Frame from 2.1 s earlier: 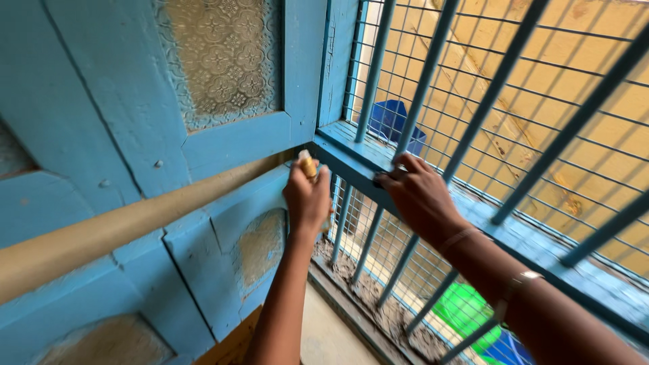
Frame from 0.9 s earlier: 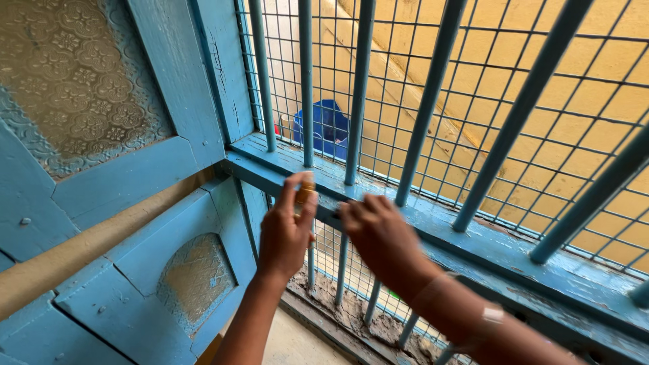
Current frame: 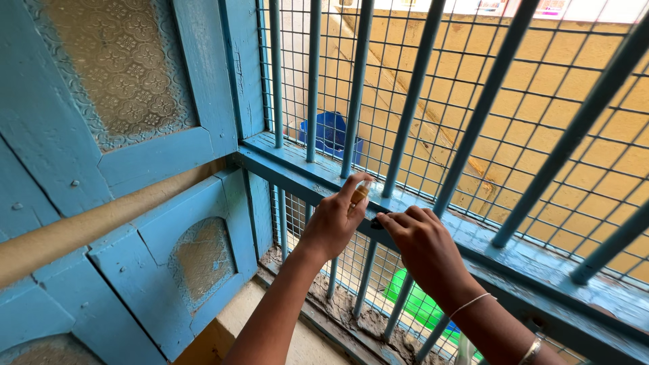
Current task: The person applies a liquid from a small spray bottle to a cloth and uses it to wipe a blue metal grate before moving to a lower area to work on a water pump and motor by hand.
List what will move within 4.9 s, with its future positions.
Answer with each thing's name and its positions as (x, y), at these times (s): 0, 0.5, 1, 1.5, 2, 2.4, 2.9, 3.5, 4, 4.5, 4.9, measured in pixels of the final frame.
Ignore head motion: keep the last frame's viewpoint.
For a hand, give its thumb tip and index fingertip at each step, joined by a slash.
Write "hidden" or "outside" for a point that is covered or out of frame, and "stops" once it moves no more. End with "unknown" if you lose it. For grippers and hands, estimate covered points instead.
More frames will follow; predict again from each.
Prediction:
small spray bottle with yellow liquid: (358, 197) (390, 197) (413, 209) (381, 206) (373, 197) (371, 200) (331, 180) (344, 181) (282, 180) (284, 179) (320, 178)
small black cloth: (377, 222) (421, 238) (426, 228) (506, 256) (426, 224) (409, 218) hidden hidden hidden (379, 185) (541, 271)
left hand: (365, 197)/(367, 177) (398, 198)/(399, 177) (422, 215)/(429, 189) (390, 211)/(394, 188) (382, 200)/(384, 181) (382, 200)/(382, 185) (340, 175)/(334, 159) (356, 178)/(352, 160) (288, 165)/(277, 151) (289, 166)/(280, 153) (331, 175)/(325, 160)
right hand: (399, 237)/(378, 216) (437, 250)/(420, 233) (439, 240)/(432, 226) (525, 282)/(498, 256) (440, 242)/(426, 225) (417, 235)/(408, 217) (342, 205)/(353, 201) (466, 261)/(460, 250) (305, 188)/(312, 194) (377, 214)/(376, 214) (538, 301)/(523, 267)

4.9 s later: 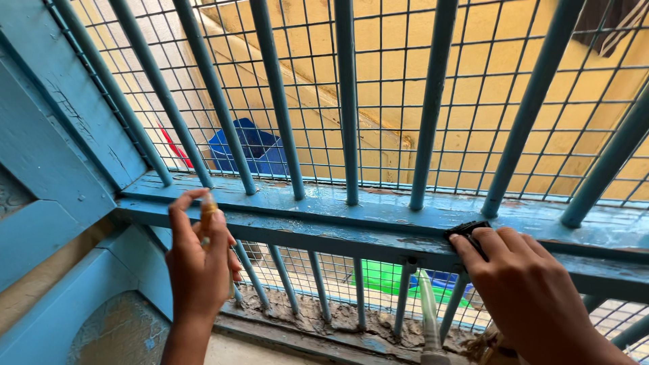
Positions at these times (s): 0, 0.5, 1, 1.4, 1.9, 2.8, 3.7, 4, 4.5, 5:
small spray bottle with yellow liquid: (209, 221) (176, 223) (111, 267) (109, 262) (87, 274) (89, 281) (94, 280) (90, 278) (137, 271) (206, 230)
small black cloth: (467, 232) (335, 218) (214, 204) (198, 201) (180, 198) (150, 233) (94, 217) (103, 225) (208, 240) (263, 240)
left hand: (220, 213)/(208, 195) (178, 214)/(165, 201) (116, 253)/(98, 242) (110, 252)/(100, 239) (91, 257)/(80, 248) (86, 265)/(80, 257) (93, 265)/(86, 256) (96, 266)/(90, 255) (132, 260)/(127, 244) (205, 220)/(194, 204)
right hand: (474, 263)/(451, 234) (300, 231)/(298, 226) (188, 229)/(199, 234) (310, 226)/(307, 228) (153, 220)/(161, 224) (158, 213)/(143, 218) (112, 209)/(120, 209) (124, 226)/(132, 221) (220, 240)/(222, 233) (288, 232)/(286, 229)

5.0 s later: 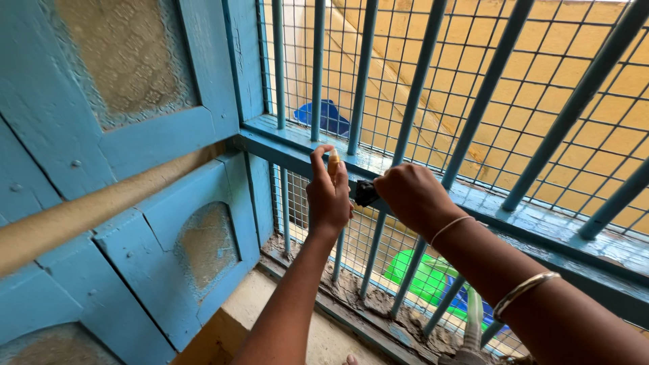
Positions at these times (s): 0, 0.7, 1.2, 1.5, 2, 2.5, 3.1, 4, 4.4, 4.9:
small spray bottle with yellow liquid: (335, 168) (320, 171) (334, 177) (442, 228) outside outside outside outside outside outside
small black cloth: (366, 193) (357, 193) (419, 227) (564, 315) outside outside outside outside outside outside
left hand: (339, 160)/(332, 147) (327, 163)/(320, 151) (341, 167)/(332, 151) (442, 198)/(411, 164) outside outside outside outside outside outside
right hand: (388, 193)/(387, 191) (376, 199)/(372, 188) (441, 233)/(442, 239) (577, 333)/(555, 299) outside outside outside outside outside outside

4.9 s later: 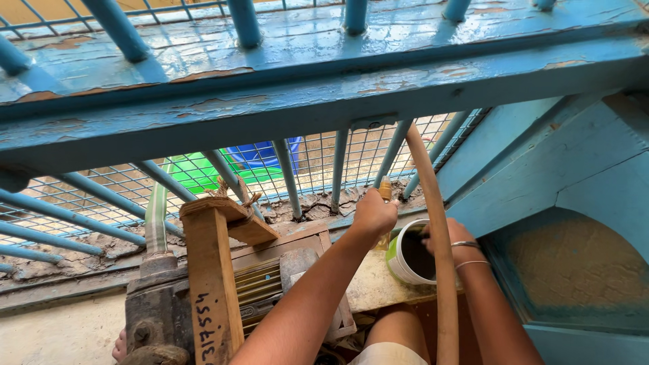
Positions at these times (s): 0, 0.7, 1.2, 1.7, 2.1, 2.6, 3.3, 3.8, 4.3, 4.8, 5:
small spray bottle with yellow liquid: (384, 203) (376, 196) (343, 212) (337, 241) (335, 237) (340, 228) (334, 224) stops
small black cloth: (423, 238) hidden hidden (361, 262) (363, 266) (363, 268) (363, 272) (369, 266) (363, 271) (376, 252) (373, 249)
small white bucket with green label: (414, 253) (406, 253) (376, 259) (370, 265) (370, 265) (370, 265) (371, 267) (376, 257) stops
left hand: (399, 202)/(381, 199) (385, 199)/(369, 196) (351, 228)/(339, 221) (354, 230)/(345, 229) (348, 230)/(340, 226) (347, 215)/(339, 219) (335, 210)/(329, 216) (336, 210)/(329, 215) stops
right hand: (426, 243)/(427, 235) (392, 250)/(387, 245) (360, 252)/(370, 245) (358, 267)/(362, 257) (366, 259)/(360, 249) (377, 252)/(372, 242) (374, 239)/(375, 252) (366, 259)/(374, 260) (350, 258)/(360, 253) (358, 260)/(359, 256) (357, 258)/(359, 255)

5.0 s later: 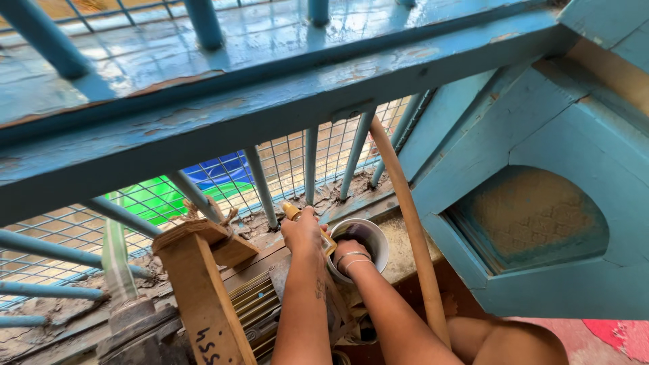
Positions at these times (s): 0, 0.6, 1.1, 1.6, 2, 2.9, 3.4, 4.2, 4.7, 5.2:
small spray bottle with yellow liquid: (309, 226) (299, 232) (317, 220) (314, 226) (312, 235) (315, 215) (312, 211) (310, 206) stops
left hand: (310, 208)/(306, 215) (296, 211)/(296, 217) (329, 219)/(312, 214) (325, 217)/(314, 214) (322, 222)/(313, 217) (325, 219)/(306, 212) (322, 215)/(302, 209) stops
right hand: (337, 253)/(338, 251) (325, 260)/(331, 254) (344, 269)/(343, 265) (336, 260)/(339, 247) (331, 272)/(334, 262) (339, 252)/(343, 244) (336, 250)/(338, 243) (334, 247)/(337, 236) (332, 248)/(336, 239) (332, 247)/(338, 243)

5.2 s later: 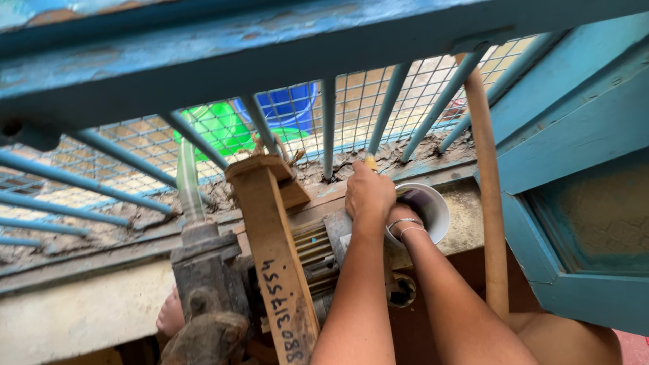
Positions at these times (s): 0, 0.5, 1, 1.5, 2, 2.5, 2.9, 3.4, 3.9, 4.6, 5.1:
right hand: (380, 216)/(387, 214) (379, 216)/(386, 213) (384, 218)/(387, 212) (389, 215)/(391, 209) (391, 221)/(392, 215) (389, 219)/(389, 213) (386, 216)/(388, 212) (383, 212)/(392, 211) (390, 212)/(398, 213) (390, 223)/(394, 221) (390, 228)/(389, 224)

